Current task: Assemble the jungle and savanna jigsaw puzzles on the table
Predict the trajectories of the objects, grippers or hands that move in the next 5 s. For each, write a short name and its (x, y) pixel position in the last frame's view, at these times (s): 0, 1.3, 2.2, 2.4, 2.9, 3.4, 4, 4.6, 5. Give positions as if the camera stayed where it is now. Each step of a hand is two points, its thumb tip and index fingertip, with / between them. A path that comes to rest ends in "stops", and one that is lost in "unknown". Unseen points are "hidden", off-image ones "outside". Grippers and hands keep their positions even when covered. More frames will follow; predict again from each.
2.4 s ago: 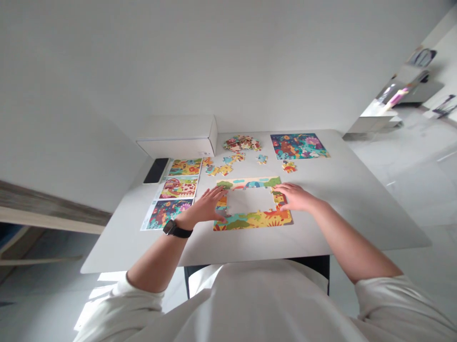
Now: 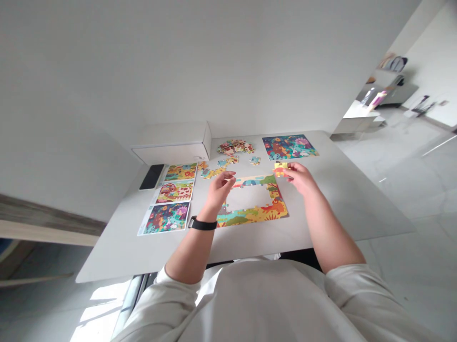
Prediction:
orange lion puzzle piece: (281, 170) (259, 192) (265, 201) stops
left hand: (235, 178)/(235, 175) (257, 193)/(254, 195) (255, 201)/(259, 194) (256, 202)/(259, 194) (257, 207)/(266, 206) (263, 212)/(268, 209) (219, 187)/(222, 186) stops
right hand: (281, 170)/(285, 169) (262, 193)/(260, 183) (267, 199)/(264, 196) (267, 199)/(264, 195) (274, 198)/(268, 195) (273, 202)/(269, 202) (287, 181)/(281, 180) stops

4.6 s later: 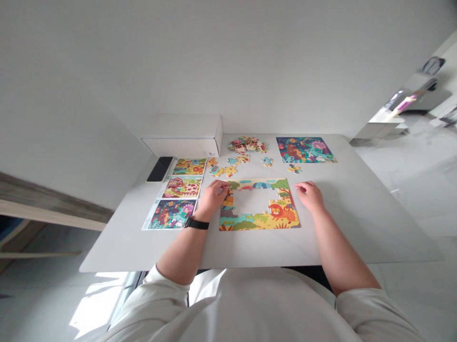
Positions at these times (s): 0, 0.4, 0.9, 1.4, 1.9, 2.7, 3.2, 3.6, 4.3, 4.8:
mostly yellow puzzle piece: (230, 171) (230, 171) (230, 171) (230, 171) (258, 172) (268, 189) (267, 192) (264, 200) (264, 204) (263, 204)
left hand: (226, 188)/(229, 186) (228, 190)/(232, 189) (228, 189)/(232, 187) (226, 187)/(230, 185) (224, 185)/(229, 183) (260, 192)/(258, 187) (262, 199)/(259, 188) (262, 199)/(259, 198) (258, 203)/(260, 199) (257, 203)/(259, 199)
right hand: (299, 189)/(294, 187) (298, 189)/(294, 188) (258, 177)/(255, 176) (236, 175)/(230, 170) (259, 174)/(264, 170) (273, 191)/(276, 187) (270, 192)/(270, 190) (266, 196)/(265, 189) (267, 199)/(266, 198) (267, 200)/(266, 199)

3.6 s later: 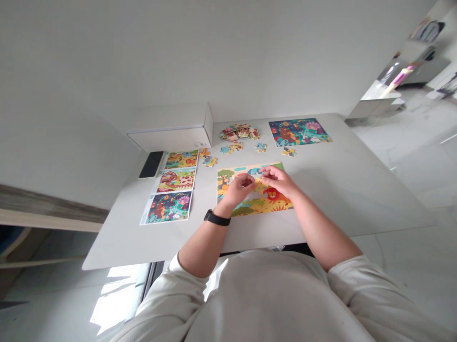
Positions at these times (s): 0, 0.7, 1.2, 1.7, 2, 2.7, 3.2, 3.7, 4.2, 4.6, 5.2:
left hand: (257, 184)/(254, 183) (254, 189)/(255, 185) (252, 190)/(255, 185) (253, 191)/(255, 186) (253, 191)/(255, 186) (256, 196)/(258, 195) (253, 199)/(255, 190) (235, 203)/(235, 184) (222, 172)/(222, 168) (211, 170)/(212, 167) (211, 175)/(206, 164)
right hand: (260, 180)/(259, 174) (262, 184)/(261, 183) (263, 186)/(261, 184) (266, 190)/(261, 186) (266, 191)/(261, 187) (268, 193)/(265, 191) (268, 193)/(264, 188) (271, 198)/(264, 183) (277, 167)/(274, 163) (282, 166)/(279, 164) (281, 166)/(278, 165)

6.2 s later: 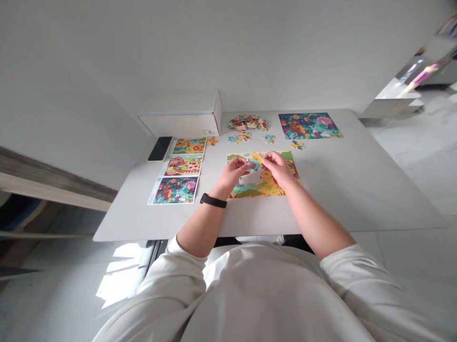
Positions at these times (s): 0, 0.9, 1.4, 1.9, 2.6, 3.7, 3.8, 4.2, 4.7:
blue, grey and yellow puzzle piece: (254, 161) (253, 168) (250, 168) (248, 171) (243, 177) stops
left hand: (252, 163)/(246, 164) (253, 163)/(247, 164) (251, 161)/(244, 163) (240, 166)/(238, 164) (239, 178)/(240, 173) (238, 177)/(238, 173) (237, 174)/(238, 171) (236, 162)/(237, 159) (232, 158)/(235, 154)
right hand: (259, 159)/(264, 160) (258, 163)/(259, 162) (257, 175)/(250, 162) (255, 178)/(249, 170) (250, 183)/(245, 179) (250, 182)/(246, 181) (249, 183)/(246, 181) (258, 169)/(254, 168) (286, 156)/(281, 156)

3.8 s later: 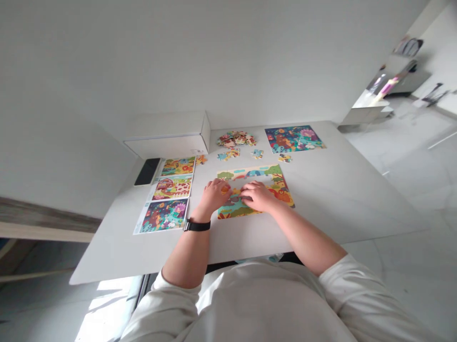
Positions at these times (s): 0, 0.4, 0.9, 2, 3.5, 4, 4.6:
orange and yellow puzzle piece: (201, 160) (201, 160) (201, 160) (201, 160) (214, 177) (241, 177) (244, 179)
left hand: (229, 192)/(229, 189) (227, 181)/(228, 177) (223, 177)/(225, 172) (215, 171)/(215, 164) (212, 173)/(210, 175) (238, 174)/(233, 178) (218, 169)/(219, 174)
right hand: (242, 201)/(238, 199) (249, 186)/(245, 186) (275, 171)/(270, 171) (276, 172)/(272, 173) (277, 171)/(273, 171) (248, 179)/(247, 175) (249, 178)/(251, 177)

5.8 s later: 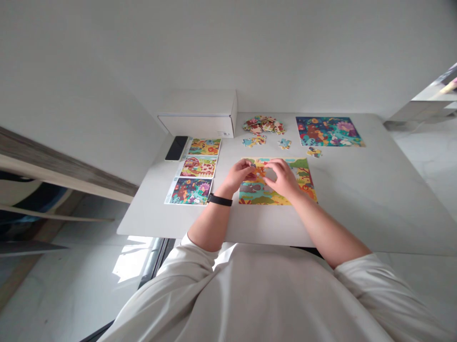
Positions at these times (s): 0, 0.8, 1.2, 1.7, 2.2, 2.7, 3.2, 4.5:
yellow puzzle piece with dark and blue markings: (314, 152) (314, 152) (314, 152) (314, 152) (314, 152) (314, 152) (315, 153) (271, 166)
left hand: (259, 167)/(251, 167) (247, 170)/(249, 167) (248, 172)/(249, 168) (251, 175)/(257, 171) (251, 176)/(256, 172) (248, 167)/(254, 165) (249, 167)/(254, 164) (269, 165)/(262, 164)
right hand: (265, 178)/(262, 167) (263, 178)/(258, 173) (263, 178)/(258, 174) (263, 177)/(258, 177) (263, 177)/(259, 178) (305, 155)/(301, 151) (315, 157)/(316, 150) (274, 170)/(275, 170)

